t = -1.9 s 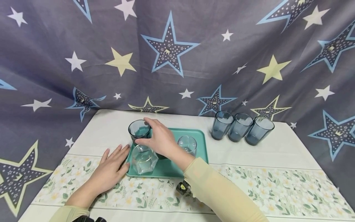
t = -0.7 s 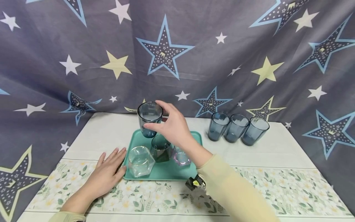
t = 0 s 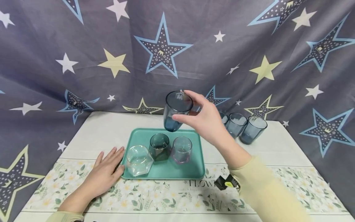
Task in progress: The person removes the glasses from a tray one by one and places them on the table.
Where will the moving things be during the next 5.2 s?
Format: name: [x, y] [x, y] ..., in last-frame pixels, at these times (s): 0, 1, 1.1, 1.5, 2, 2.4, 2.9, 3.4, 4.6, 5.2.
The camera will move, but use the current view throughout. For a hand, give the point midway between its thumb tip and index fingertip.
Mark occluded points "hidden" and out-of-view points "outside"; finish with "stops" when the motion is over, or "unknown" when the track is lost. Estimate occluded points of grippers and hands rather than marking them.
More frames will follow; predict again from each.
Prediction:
tall blue glass tumbler: [177, 111] [235, 129] [238, 130] [251, 136] [263, 140] [272, 140] [276, 136] [273, 134] [270, 133] [270, 132]
right hand: [175, 103] [234, 120] [237, 121] [250, 127] [263, 130] [273, 130] [277, 128] [275, 125] [272, 125] [275, 122]

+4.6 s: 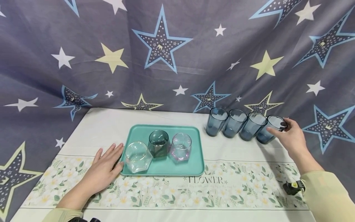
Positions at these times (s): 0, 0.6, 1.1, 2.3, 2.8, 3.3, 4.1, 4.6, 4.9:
right hand: [272, 122] [276, 119] [272, 113] [212, 121] [189, 132] [178, 140] stops

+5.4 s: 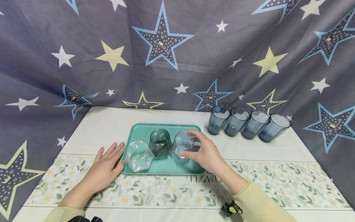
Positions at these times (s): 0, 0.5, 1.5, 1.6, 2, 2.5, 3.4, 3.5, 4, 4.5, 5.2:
pink hexagonal glass: [183, 146] [191, 142] [216, 136] [216, 137] [220, 137] [220, 138] stops
right hand: [180, 142] [189, 138] [214, 133] [216, 133] [218, 134] stops

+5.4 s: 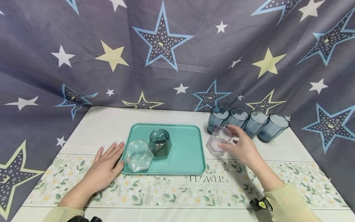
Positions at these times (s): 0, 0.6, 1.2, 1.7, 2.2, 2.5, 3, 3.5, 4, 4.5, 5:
right hand: [220, 134] [213, 125] [187, 127] [170, 126] [160, 129] [158, 132] [156, 136] [155, 138] [155, 138] [156, 138] [161, 135]

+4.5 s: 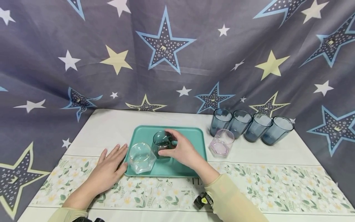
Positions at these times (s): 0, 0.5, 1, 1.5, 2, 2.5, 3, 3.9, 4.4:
dark smoky hexagonal glass: [163, 144] [168, 141] [182, 135] [207, 130] [233, 127] [249, 127] [254, 130] [246, 140] [245, 143]
right hand: [158, 140] [164, 137] [178, 131] [204, 126] [228, 122] [246, 120] [250, 125] [242, 134] [241, 137]

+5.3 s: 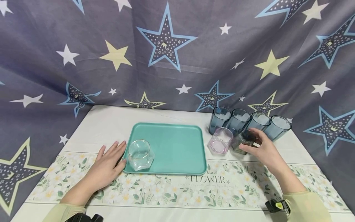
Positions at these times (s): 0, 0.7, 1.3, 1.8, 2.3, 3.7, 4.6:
right hand: [241, 135] [246, 125] [235, 122] [215, 122] [194, 124] [149, 140] [140, 149]

